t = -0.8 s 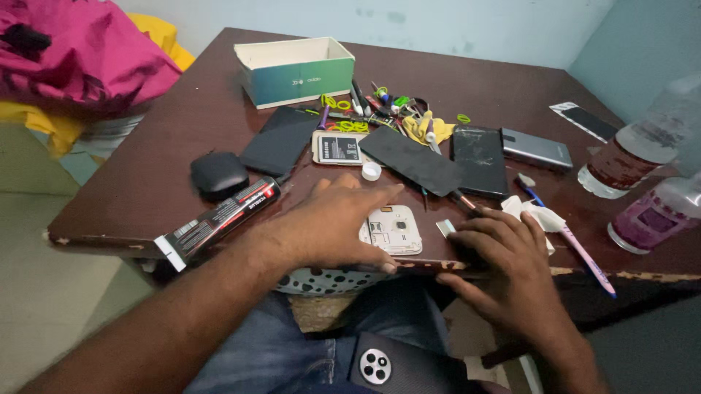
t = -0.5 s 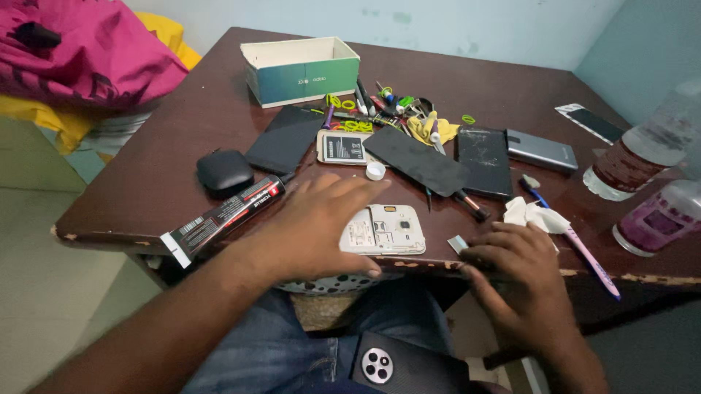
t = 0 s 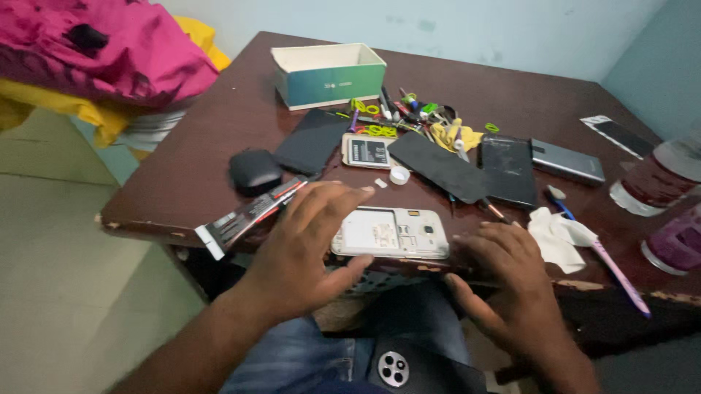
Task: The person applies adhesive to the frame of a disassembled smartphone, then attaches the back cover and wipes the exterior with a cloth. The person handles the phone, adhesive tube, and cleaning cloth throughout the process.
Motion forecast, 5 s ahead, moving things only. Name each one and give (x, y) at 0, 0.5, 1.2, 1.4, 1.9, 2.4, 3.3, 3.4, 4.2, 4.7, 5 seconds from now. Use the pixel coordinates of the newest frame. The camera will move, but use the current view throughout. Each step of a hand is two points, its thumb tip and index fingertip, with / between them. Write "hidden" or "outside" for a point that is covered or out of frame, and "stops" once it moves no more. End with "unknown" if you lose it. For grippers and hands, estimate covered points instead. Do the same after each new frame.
black and red adhesive tube: (255, 216) (267, 212) (352, 325) (353, 327) (202, 155) (192, 144) (181, 160) (181, 160) hidden hidden hidden
left hand: (367, 263)/(367, 189) (294, 231)/(282, 195) (354, 355)/(364, 311) (355, 360)/(363, 312) (223, 166)/(201, 134) (210, 140)/(191, 115) (324, 164)/(311, 162) (327, 163)/(312, 159) (245, 98)/(242, 90) (251, 138)/(247, 116) (241, 127)/(242, 117)
right hand: (454, 285)/(462, 240) (437, 290)/(444, 256) (401, 345)/(407, 327) (400, 342)/(414, 334) (419, 314)/(429, 266) (449, 249)/(460, 223) (464, 204)/(484, 176) (465, 205)/(483, 178) (454, 203)/(477, 183) stops

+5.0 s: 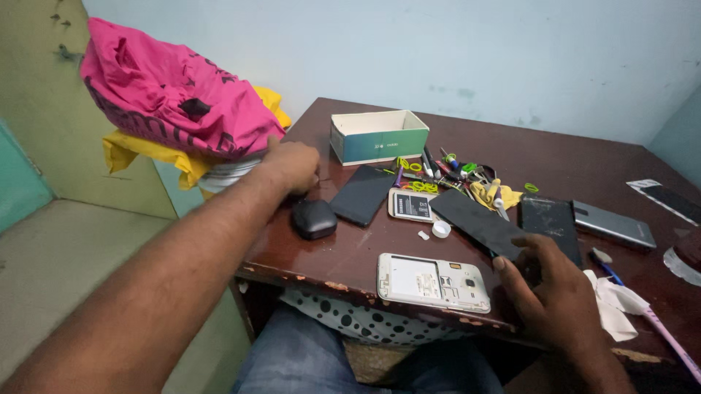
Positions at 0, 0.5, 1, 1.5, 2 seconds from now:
left hand: (308, 181)/(309, 172) (306, 182)/(309, 174) (308, 194)/(307, 183) (314, 196)/(319, 186) (325, 194)/(330, 186)

